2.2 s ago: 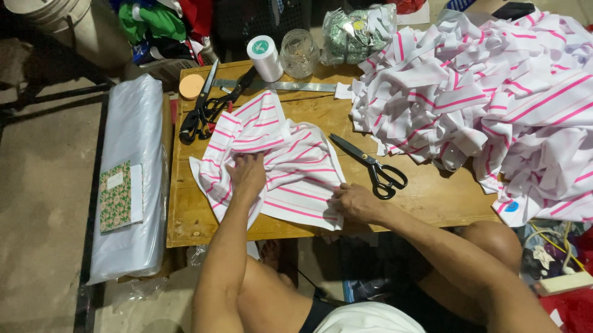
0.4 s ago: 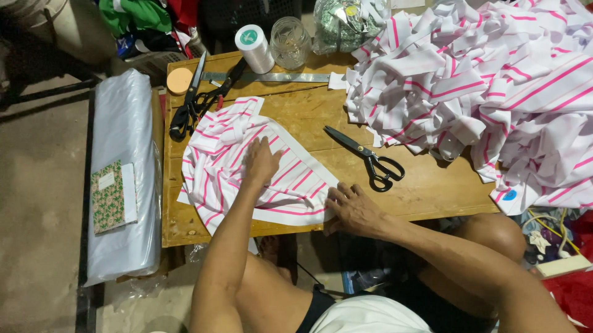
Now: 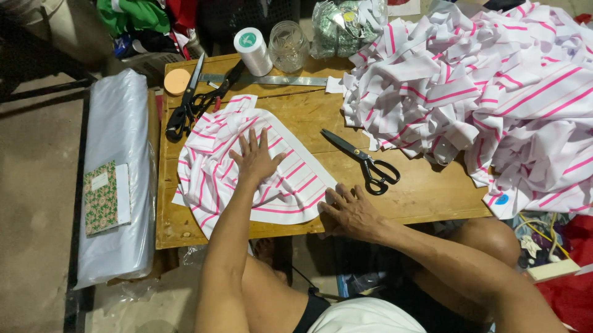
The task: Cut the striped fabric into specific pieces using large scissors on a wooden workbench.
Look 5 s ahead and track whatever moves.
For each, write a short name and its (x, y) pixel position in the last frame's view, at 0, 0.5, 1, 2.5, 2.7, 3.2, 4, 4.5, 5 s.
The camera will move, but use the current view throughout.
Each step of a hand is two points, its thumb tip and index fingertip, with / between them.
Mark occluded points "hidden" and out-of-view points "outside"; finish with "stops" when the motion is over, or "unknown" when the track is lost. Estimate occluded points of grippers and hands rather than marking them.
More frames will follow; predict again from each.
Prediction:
large black scissors: (363, 158) (363, 158) (363, 158) (373, 189) (383, 215) (364, 216) (362, 215) (358, 211) (346, 203)
left hand: (284, 155)/(263, 131) (300, 179)/(284, 142) (300, 188)/(289, 149) (321, 185)/(302, 160) (323, 187)/(303, 161) (322, 184)/(301, 160) (323, 186)/(302, 160) stops
right hand: (334, 234)/(319, 204) (330, 235)/(319, 203) (335, 229)/(326, 201) (372, 206)/(381, 208) (382, 228)/(400, 239) (364, 232)/(381, 238) (358, 231)/(376, 236) (354, 227)/(370, 231) (347, 217)/(361, 223)

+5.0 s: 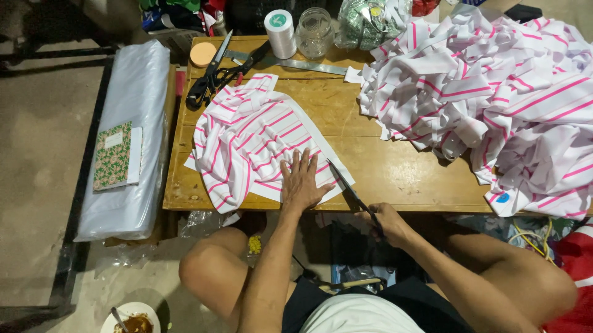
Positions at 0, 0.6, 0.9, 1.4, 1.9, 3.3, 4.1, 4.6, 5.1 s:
large black scissors: (356, 197) (350, 190) (349, 189) (346, 186) (341, 179) (322, 153) (321, 148) (317, 143) (322, 152)
left hand: (335, 185)/(315, 155) (335, 187)/(316, 158) (336, 189)/(316, 158) (335, 190)/(318, 159) (335, 190)/(320, 162) (321, 196)/(320, 170) (330, 194)/(318, 175) (331, 192)/(318, 174) (331, 198)/(321, 182)
right hand: (353, 213)/(366, 220) (342, 206)/(358, 214) (342, 207)/(360, 216) (340, 199)/(354, 207) (336, 192)/(349, 199) (319, 167)/(329, 177) (316, 160)/(327, 168) (310, 154)/(323, 159) (318, 164)/(329, 171)

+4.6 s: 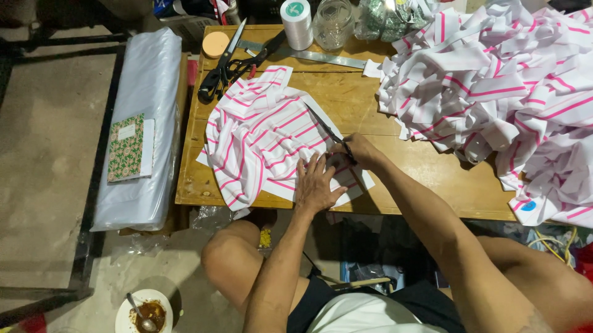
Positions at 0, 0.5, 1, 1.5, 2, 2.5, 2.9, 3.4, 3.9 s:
white fabric piece with pink stripes: (272, 140) (272, 139) (277, 139) (279, 140) (296, 143) (299, 140) (301, 134) (295, 133) (293, 133)
large black scissors: (335, 138) (339, 148) (353, 159) (353, 157) (371, 166) (378, 168) (381, 166) (381, 172) (382, 201)
left hand: (347, 190)/(334, 170) (346, 195)/(337, 178) (343, 180)/(333, 168) (346, 183)/(341, 173) (307, 106)/(311, 93) (294, 68)/(296, 66) (323, 89)/(308, 67) (346, 140)/(317, 105) (355, 165)/(319, 125)
right hand: (326, 149)/(339, 155) (334, 159)/(345, 167) (346, 169)/(359, 177) (350, 171)/(359, 177) (369, 182)/(380, 187) (377, 183)/(386, 188) (379, 184)/(389, 187) (378, 188)/(390, 194) (378, 222)/(392, 228)

